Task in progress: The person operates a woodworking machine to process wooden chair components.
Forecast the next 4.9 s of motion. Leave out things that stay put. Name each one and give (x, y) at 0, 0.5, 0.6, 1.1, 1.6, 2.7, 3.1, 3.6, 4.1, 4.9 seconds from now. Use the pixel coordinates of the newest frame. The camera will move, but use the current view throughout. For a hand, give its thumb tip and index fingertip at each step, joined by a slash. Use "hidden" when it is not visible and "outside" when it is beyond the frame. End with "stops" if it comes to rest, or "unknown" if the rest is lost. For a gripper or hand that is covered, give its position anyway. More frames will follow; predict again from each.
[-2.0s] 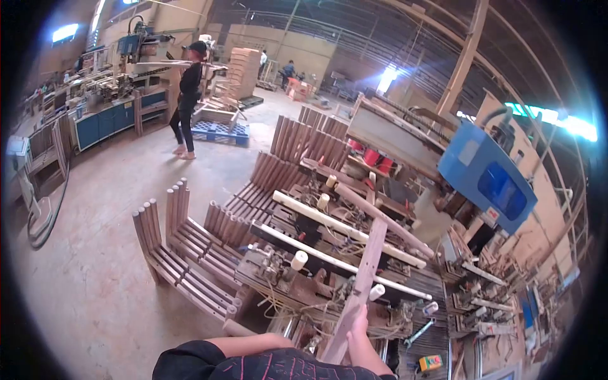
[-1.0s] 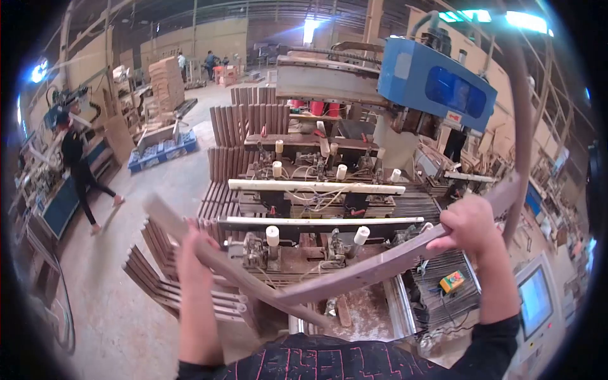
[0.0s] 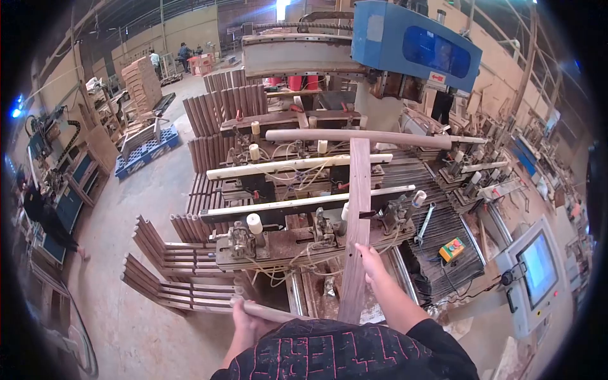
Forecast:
H-shaped wooden chair side frame: (358, 217) (331, 226) (332, 226) (334, 227) (332, 226) (318, 172) (321, 171) (319, 171) (311, 174) (313, 173)
left hand: (239, 299)/(243, 299) (236, 315)/(237, 313) (237, 316)/(239, 316) (242, 326)/(245, 329) (241, 332)/(245, 333) (216, 249)/(220, 249) (229, 230)/(228, 228) (310, 173)/(297, 170) (312, 169)/(297, 175) (315, 168)/(302, 176)
right hand: (358, 244)/(356, 243) (334, 252)/(335, 258) (336, 251)/(337, 258) (404, 297)/(414, 291) (420, 299)/(406, 298) (409, 230)/(398, 234) (400, 246)/(393, 250) (398, 326)/(397, 327) (418, 251)/(420, 249) (421, 211)/(428, 203)

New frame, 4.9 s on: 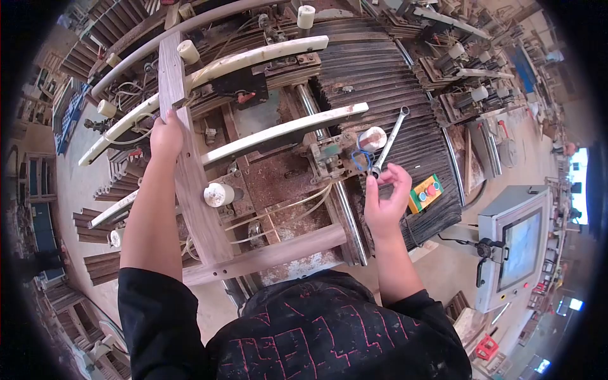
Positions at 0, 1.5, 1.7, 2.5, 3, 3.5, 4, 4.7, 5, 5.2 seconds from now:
H-shaped wooden chair side frame: (176, 110) (143, 157) (142, 159) (154, 142) (162, 134) (153, 143) (139, 161) (132, 165) stops
left hand: (170, 107)/(165, 119) (190, 283)/(169, 263) (198, 286)/(170, 262) (198, 286)/(170, 263) (197, 286)/(170, 264) (196, 285)/(170, 265) (197, 288)/(171, 267) (191, 289)/(175, 266) (187, 287)/(174, 266) (187, 284)/(173, 266)
right hand: (369, 179)/(387, 167) (276, 257)/(291, 244) (277, 257)/(290, 244) (281, 260)/(293, 247) (280, 261)/(294, 248) (279, 262)/(291, 249) (281, 252)/(295, 246) (287, 243)/(297, 242) stops

